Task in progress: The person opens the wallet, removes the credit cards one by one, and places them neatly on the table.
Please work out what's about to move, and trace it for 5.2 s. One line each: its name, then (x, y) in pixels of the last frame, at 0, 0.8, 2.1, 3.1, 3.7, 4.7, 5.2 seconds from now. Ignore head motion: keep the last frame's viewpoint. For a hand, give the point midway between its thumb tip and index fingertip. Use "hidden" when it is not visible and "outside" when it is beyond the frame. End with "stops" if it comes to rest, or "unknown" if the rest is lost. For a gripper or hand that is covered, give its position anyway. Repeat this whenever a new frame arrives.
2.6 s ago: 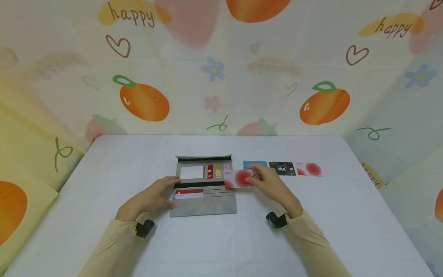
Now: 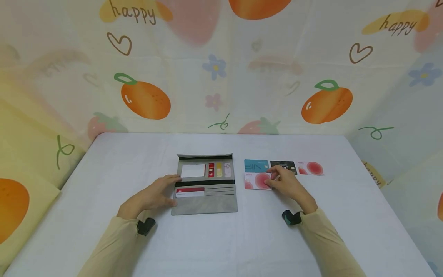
right hand: (262, 177) (262, 178) (259, 179) (244, 178) (227, 179) (204, 188) (197, 190)

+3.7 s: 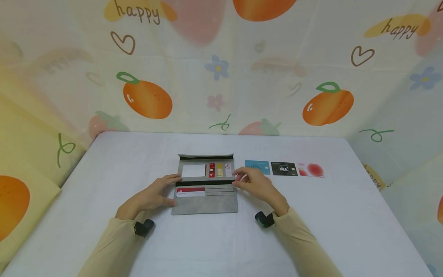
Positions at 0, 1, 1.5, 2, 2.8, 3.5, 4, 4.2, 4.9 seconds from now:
right hand: (228, 180) (205, 188) (198, 190) (196, 191) (196, 188) (195, 186) (195, 182) stops

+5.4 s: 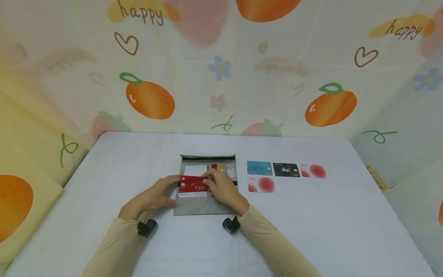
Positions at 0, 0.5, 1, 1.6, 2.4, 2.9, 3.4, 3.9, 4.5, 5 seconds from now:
dark red VIP card: (193, 184) (193, 185) (192, 184) (199, 177) (216, 178) (226, 177) (237, 175) (252, 175) (265, 175) (274, 177)
right hand: (198, 179) (198, 182) (198, 179) (205, 174) (222, 174) (233, 173) (244, 171) (258, 171) (272, 171) (280, 172)

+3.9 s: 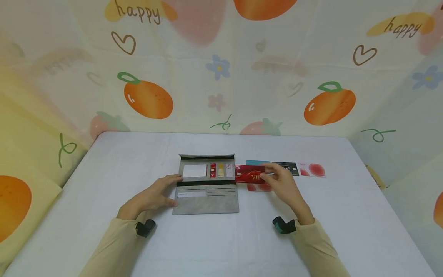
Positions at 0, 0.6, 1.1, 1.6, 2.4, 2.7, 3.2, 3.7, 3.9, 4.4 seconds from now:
dark red VIP card: (251, 174) (264, 174) (272, 176) (282, 177) (293, 181) (292, 183) (292, 184) (292, 183) (291, 183) (289, 185)
right hand: (257, 170) (271, 170) (279, 171) (287, 172) (298, 176) (297, 178) (296, 178) (297, 176) (296, 177) (295, 180)

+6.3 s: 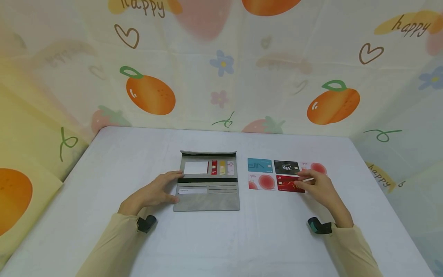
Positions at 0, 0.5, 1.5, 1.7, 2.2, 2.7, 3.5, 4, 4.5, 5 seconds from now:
right hand: (291, 178) (281, 176) (252, 179) (245, 180) (231, 183) (216, 188) (202, 192) (197, 193) stops

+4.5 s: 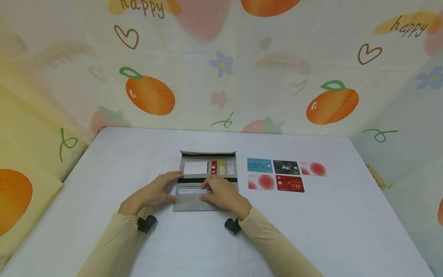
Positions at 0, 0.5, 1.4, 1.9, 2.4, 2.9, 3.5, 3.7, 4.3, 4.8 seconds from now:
right hand: (197, 193) (196, 191) (197, 188) (197, 187) (197, 185) (197, 187) (197, 184) (197, 185) (196, 184) (198, 181)

